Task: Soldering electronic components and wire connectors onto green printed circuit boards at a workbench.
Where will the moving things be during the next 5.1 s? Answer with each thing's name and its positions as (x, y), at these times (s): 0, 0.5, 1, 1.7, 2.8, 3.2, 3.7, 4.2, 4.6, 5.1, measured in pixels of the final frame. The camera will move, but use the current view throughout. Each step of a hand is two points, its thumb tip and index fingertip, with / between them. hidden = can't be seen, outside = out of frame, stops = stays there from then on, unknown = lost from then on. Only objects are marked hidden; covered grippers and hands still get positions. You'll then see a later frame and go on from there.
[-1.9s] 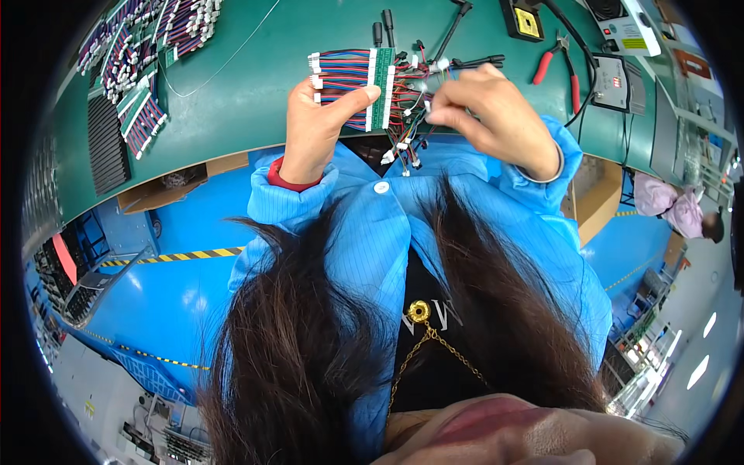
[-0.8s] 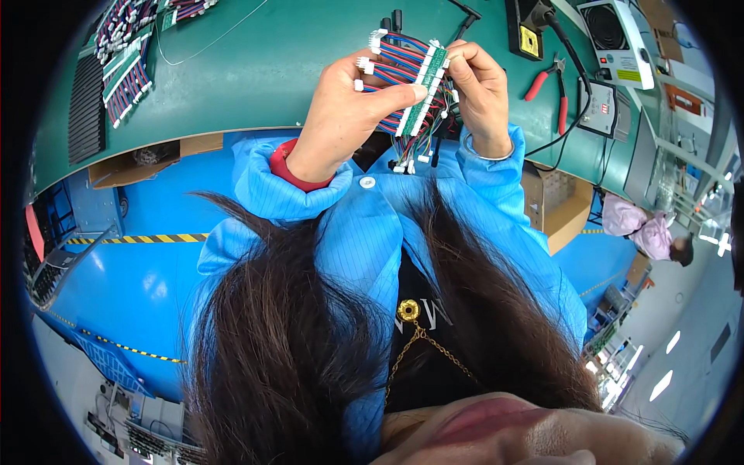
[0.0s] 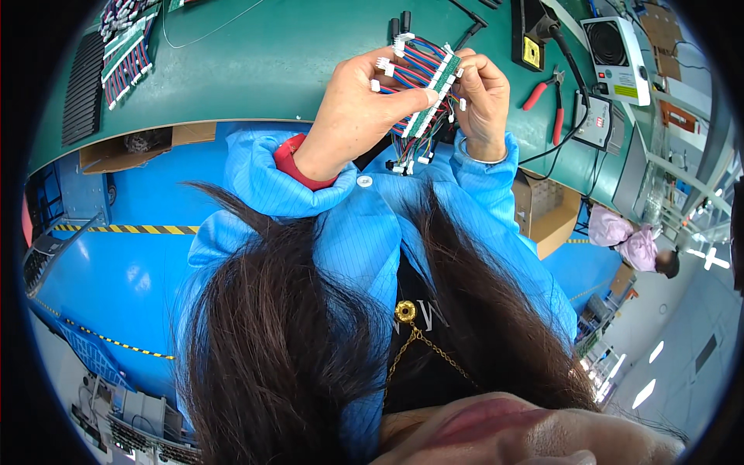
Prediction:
green circuit board panel with coloured wires: (432, 93) (431, 91) (434, 92) (411, 86) (338, 69) (344, 68) (339, 68) (340, 69) (351, 72) (372, 77)
black cable harness with white connectors: (460, 86) (465, 45) (466, 43) (462, 41) (442, 37) (434, 36) (441, 34) (428, 39) hidden hidden
black cable harness with white connectors: hidden hidden hidden hidden outside outside outside (573, 101) (416, 57) (408, 54)
left hand: (425, 100)/(426, 71) (430, 103)/(429, 71) (431, 105)/(428, 71) (405, 95)/(406, 66) (332, 70)/(325, 52) (334, 69)/(327, 51) (331, 70)/(326, 51) (332, 69)/(326, 53) (340, 74)/(336, 54) (365, 83)/(364, 56)
right hand: (459, 71)/(453, 69) (463, 71)/(454, 69) (461, 72)/(457, 71) (433, 65)/(427, 67) outside outside outside (580, 88)/(577, 94) (405, 49)/(403, 47) (409, 63)/(416, 65)

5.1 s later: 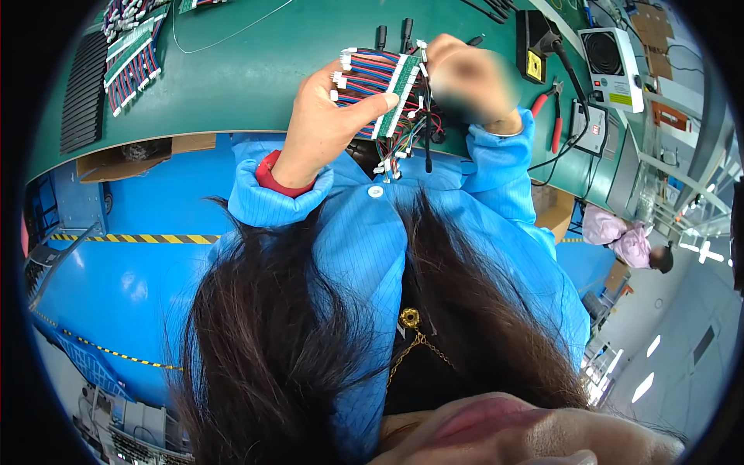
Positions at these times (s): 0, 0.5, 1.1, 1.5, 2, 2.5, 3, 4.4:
green circuit board panel with coloured wires: (395, 94) (406, 104) (418, 110) (423, 111) (429, 111) (434, 116) (427, 114) (404, 60)
black cable harness with white connectors: (428, 72) (451, 101) (460, 105) (457, 108) (461, 112) (463, 123) (461, 118) (437, 67)
left hand: (389, 101)/(387, 73) (400, 111)/(399, 81) (408, 119)/(410, 88) (413, 126)/(414, 91) (417, 129)/(421, 95) (413, 133)/(425, 108) (414, 133)/(424, 102) (398, 56)/(399, 38)
right hand: (429, 81)/(435, 83) (445, 101)/(445, 97) (443, 89)/(443, 86) (445, 94)/(447, 88) (444, 97)/(443, 91) (444, 104)/(445, 103) (442, 104)/(443, 101) (438, 50)/(433, 42)

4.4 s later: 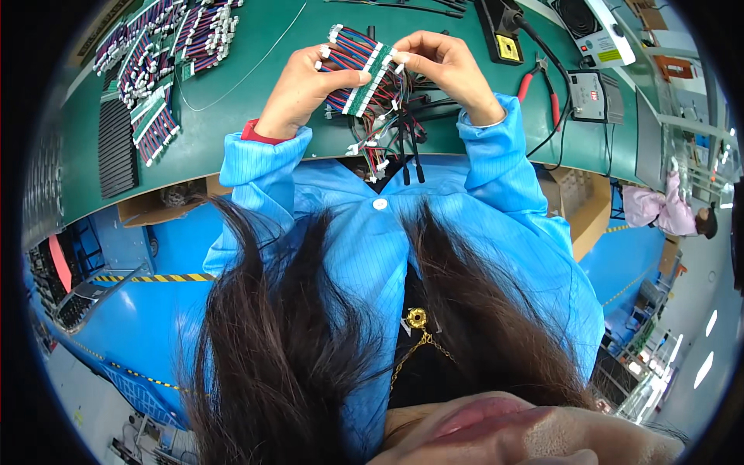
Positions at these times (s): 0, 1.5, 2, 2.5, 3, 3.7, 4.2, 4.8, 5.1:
green circuit board panel with coloured wires: (371, 79) outside outside (613, 16) outside outside outside outside outside
left hand: (361, 77)/(361, 61) outside outside outside/(622, 20) outside/(617, 10) outside unknown
right hand: (398, 61)/(394, 56) (406, 7)/outside (597, 21)/outside (529, 79)/(492, 57) (476, 64)/outside (457, 24)/outside outside outside outside

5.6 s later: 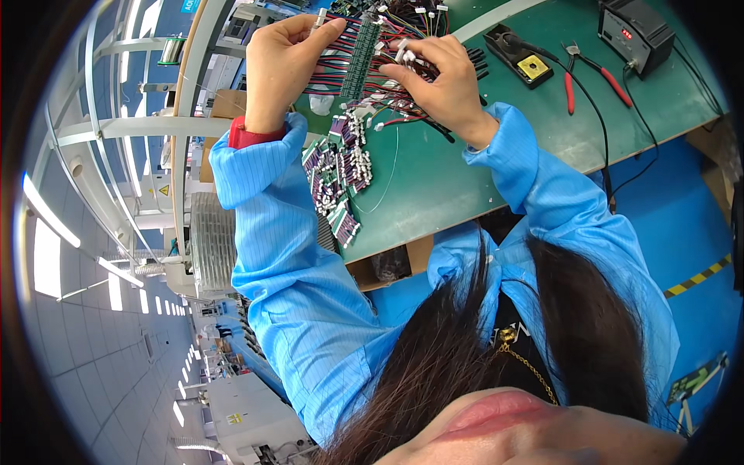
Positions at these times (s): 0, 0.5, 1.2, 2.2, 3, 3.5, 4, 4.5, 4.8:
green circuit board panel with coloured wires: (359, 60) (366, 66) (379, 60) (415, 83) (440, 166) (434, 164) stops
left hand: (339, 27)/(331, 28) (346, 31)/(340, 36) (340, 24)/(338, 48) (379, 65)/(385, 71) (412, 157)/(418, 160) (406, 154)/(412, 154) (409, 157)/(412, 157) stops
right hand: (394, 66)/(402, 53) (412, 82)/(416, 80) (395, 137)/(390, 110) (461, 126)/(452, 123) (475, 201)/(454, 197) (443, 232)/(427, 213) (418, 204)/(424, 183) (441, 192)/(452, 173) (426, 204)/(434, 185)

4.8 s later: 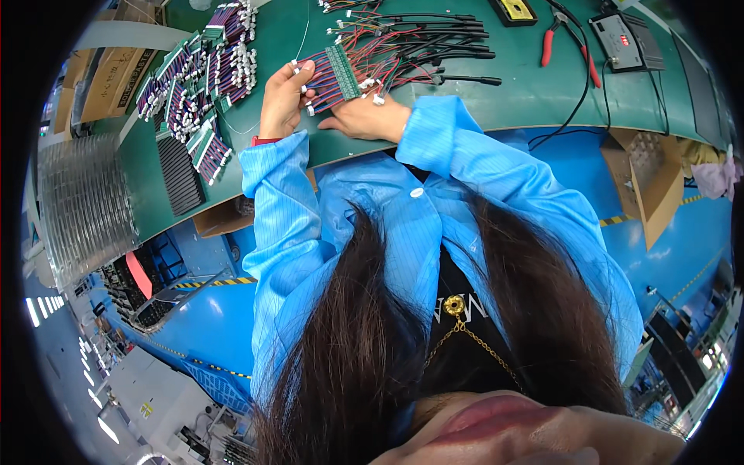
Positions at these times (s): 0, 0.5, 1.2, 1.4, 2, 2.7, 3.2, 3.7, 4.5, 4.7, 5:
green circuit board panel with coloured wires: (342, 72) (336, 70) (346, 68) (348, 69) (343, 56) hidden hidden hidden hidden (336, 55) (337, 66)
left hand: (310, 66)/(312, 66) (307, 66)/(310, 70) (347, 91)/(359, 60) (338, 88)/(353, 55) (318, 71)/(319, 58) (322, 58)/(329, 46) (328, 54)/(335, 42) unknown
right hand: (323, 124)/(335, 100) (339, 120)/(360, 83) (348, 116)/(377, 91) (355, 115)/(370, 85) (356, 108)/(349, 80) (351, 103)/(341, 66) (356, 96)/(350, 56) (352, 101)/(347, 58) (345, 96)/(359, 64) (353, 97)/(351, 66) (385, 111)/(372, 76)

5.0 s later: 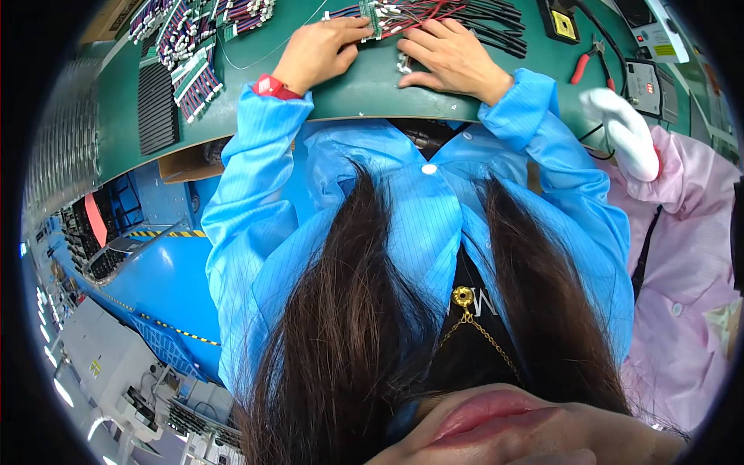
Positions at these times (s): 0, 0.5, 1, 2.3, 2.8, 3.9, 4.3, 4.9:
green circuit board panel with coloured wires: (371, 19) (375, 24) (375, 24) (375, 24) (382, 17) (380, 3) (382, 9) (384, 10)
left hand: (350, 46)/(372, 25) (371, 58)/(380, 33) (372, 58)/(380, 37) (391, 43)/(374, 5) (373, 19)/(360, 7) (381, 4)/outside (379, 8)/(377, 4) (386, 6)/(381, 1)
right hand: (406, 79)/(402, 40) (421, 87)/(411, 55) (412, 79)/(400, 58) (405, 31)/(385, 0) (410, 33)/(389, 2) (373, 11)/(360, 6) (400, 31)/outside (389, 33)/(376, 3)

